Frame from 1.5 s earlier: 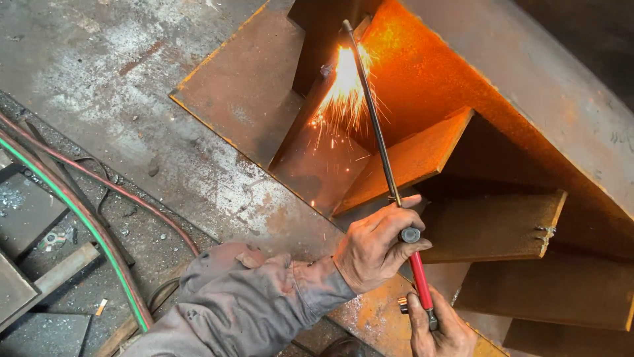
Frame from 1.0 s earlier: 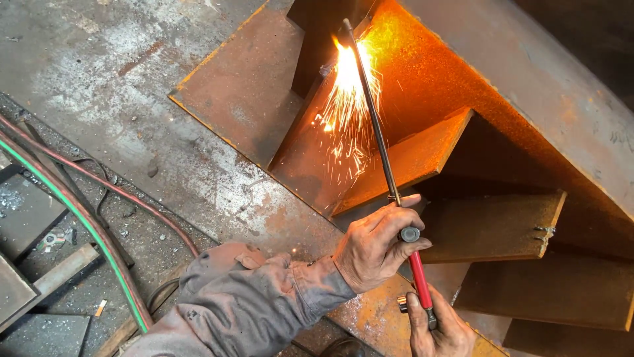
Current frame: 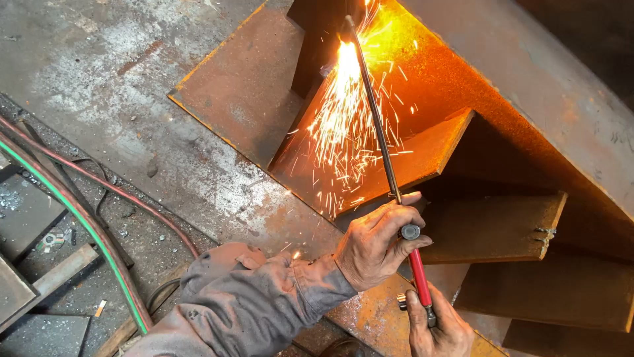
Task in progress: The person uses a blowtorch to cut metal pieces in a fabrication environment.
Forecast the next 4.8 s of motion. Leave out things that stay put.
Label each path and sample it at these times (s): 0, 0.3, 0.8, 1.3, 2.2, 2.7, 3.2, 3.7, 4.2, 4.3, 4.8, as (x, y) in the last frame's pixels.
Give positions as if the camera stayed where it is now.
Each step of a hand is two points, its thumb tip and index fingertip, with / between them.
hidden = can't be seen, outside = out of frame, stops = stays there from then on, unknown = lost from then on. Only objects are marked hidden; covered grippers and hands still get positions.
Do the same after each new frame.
red-handled cutting torch: (394, 189) (394, 188) (394, 188) (394, 191) (394, 189) (395, 189) (394, 191) (397, 200) (397, 206) (397, 205) (390, 194)
left hand: (428, 245)/(416, 222) (428, 246)/(416, 222) (428, 244)/(415, 221) (429, 248)/(416, 223) (428, 244)/(417, 221) (428, 244)/(416, 221) (429, 246)/(417, 223) (441, 264)/(438, 237) (450, 277)/(458, 248) (447, 272)/(451, 244) (413, 238)/(413, 228)
right hand: (410, 294)/(423, 277) (410, 294)/(423, 278) (410, 294)/(422, 278) (411, 296)/(422, 279) (409, 294)/(421, 278) (410, 294)/(422, 279) (411, 296)/(422, 282) (407, 304)/(418, 284) (389, 307)/(404, 292) (389, 305)/(403, 288) (388, 289)/(401, 272)

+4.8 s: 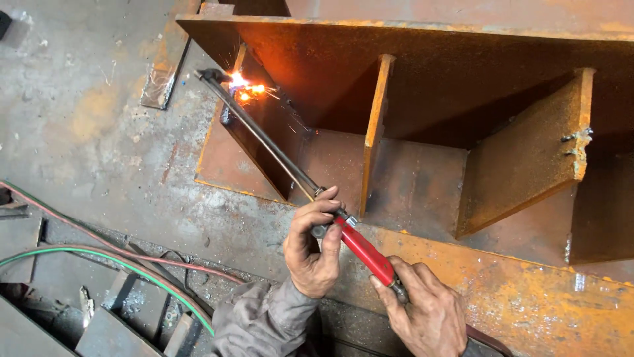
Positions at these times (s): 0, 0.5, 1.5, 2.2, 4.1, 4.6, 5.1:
red-handled cutting torch: (314, 190) (317, 188) (314, 189) (331, 220) (607, 331) (566, 299) (531, 286)
left hand: (339, 226)/(329, 218) (339, 227)/(328, 216) (335, 227)/(324, 216) (359, 274)/(344, 247) outside outside outside
right hand: (376, 281)/(390, 257) (374, 282)/(390, 255) (369, 281)/(385, 256) (392, 330)/(414, 304) unknown

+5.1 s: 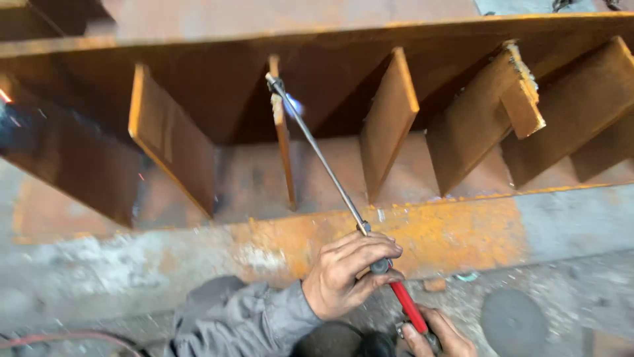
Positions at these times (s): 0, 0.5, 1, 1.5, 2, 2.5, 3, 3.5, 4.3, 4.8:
left hand: (398, 280)/(394, 250) (393, 279)/(390, 244) (393, 271)/(389, 235) (391, 267)/(388, 236) (388, 267)/(386, 229) (387, 267)/(385, 232) (387, 267)/(385, 232) (387, 268)/(386, 232) (386, 267)/(385, 232) (388, 266)/(382, 237)
right hand: (406, 327)/(413, 308) (412, 331)/(414, 313) (407, 325)/(408, 311) (403, 324)/(407, 313) (402, 327)/(405, 312) (400, 328)/(404, 312) (399, 327)/(406, 309) (395, 324)/(402, 309) stops

